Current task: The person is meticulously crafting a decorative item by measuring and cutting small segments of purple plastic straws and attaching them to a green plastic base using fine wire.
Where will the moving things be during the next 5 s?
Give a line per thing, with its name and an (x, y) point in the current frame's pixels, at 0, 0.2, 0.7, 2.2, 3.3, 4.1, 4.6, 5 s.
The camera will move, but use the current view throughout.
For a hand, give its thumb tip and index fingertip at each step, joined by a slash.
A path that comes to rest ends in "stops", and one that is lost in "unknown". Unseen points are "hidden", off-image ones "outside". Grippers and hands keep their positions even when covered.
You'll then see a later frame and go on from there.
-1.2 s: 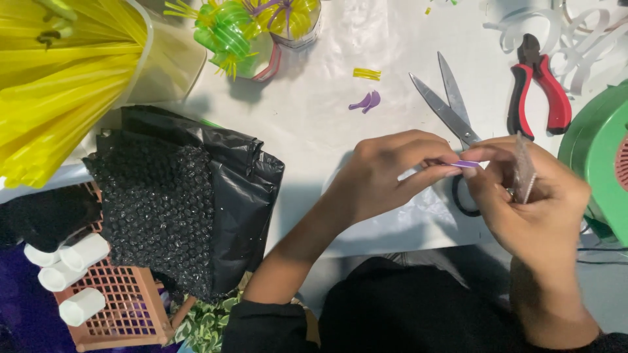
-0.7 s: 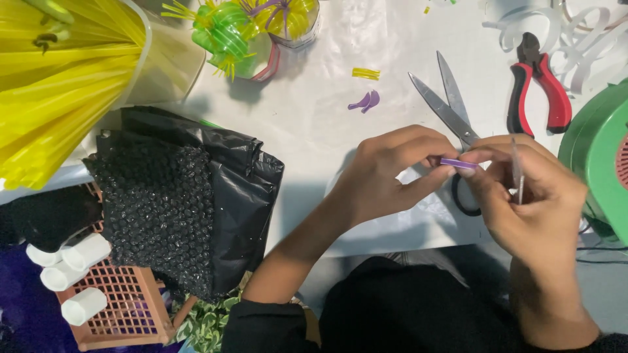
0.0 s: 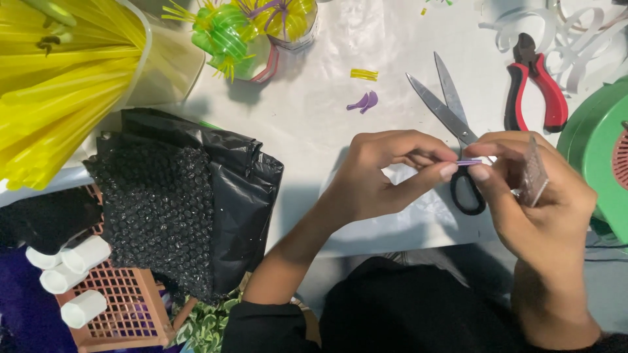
short purple straw segment: (469, 163) (469, 164) (465, 163) (462, 159) (469, 175) (465, 166) (466, 178) (472, 168)
small clear plastic ruler: (534, 173) (539, 172) (519, 175) (513, 173) (536, 169) (514, 171) (518, 168) (485, 140)
left hand: (450, 173)/(454, 161) (451, 173)/(454, 159) (447, 167)/(455, 159) (451, 159)/(455, 157) (458, 180)/(463, 173) (460, 171)/(460, 166) (456, 187)/(460, 182) (460, 165)/(458, 171)
right hand: (477, 159)/(477, 157) (480, 162)/(483, 155) (476, 163)/(471, 160) (475, 159)/(469, 158) (483, 166)/(474, 174) (483, 159)/(474, 166) (478, 168)/(471, 184) (490, 155)/(480, 156)

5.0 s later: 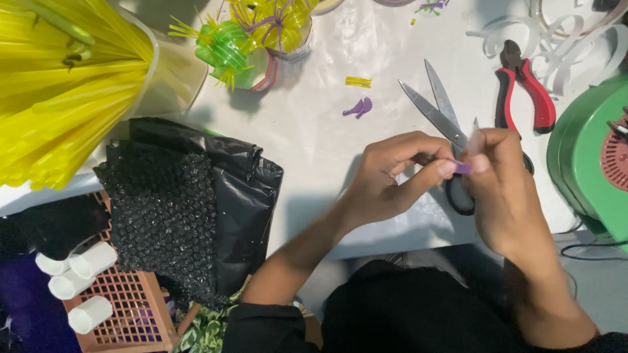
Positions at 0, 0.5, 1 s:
left hand: (449, 165)/(448, 172) (450, 159)/(450, 161) (452, 171)/(456, 158)
right hand: (478, 156)/(471, 158) (471, 154)/(477, 140) (478, 149)/(476, 154)

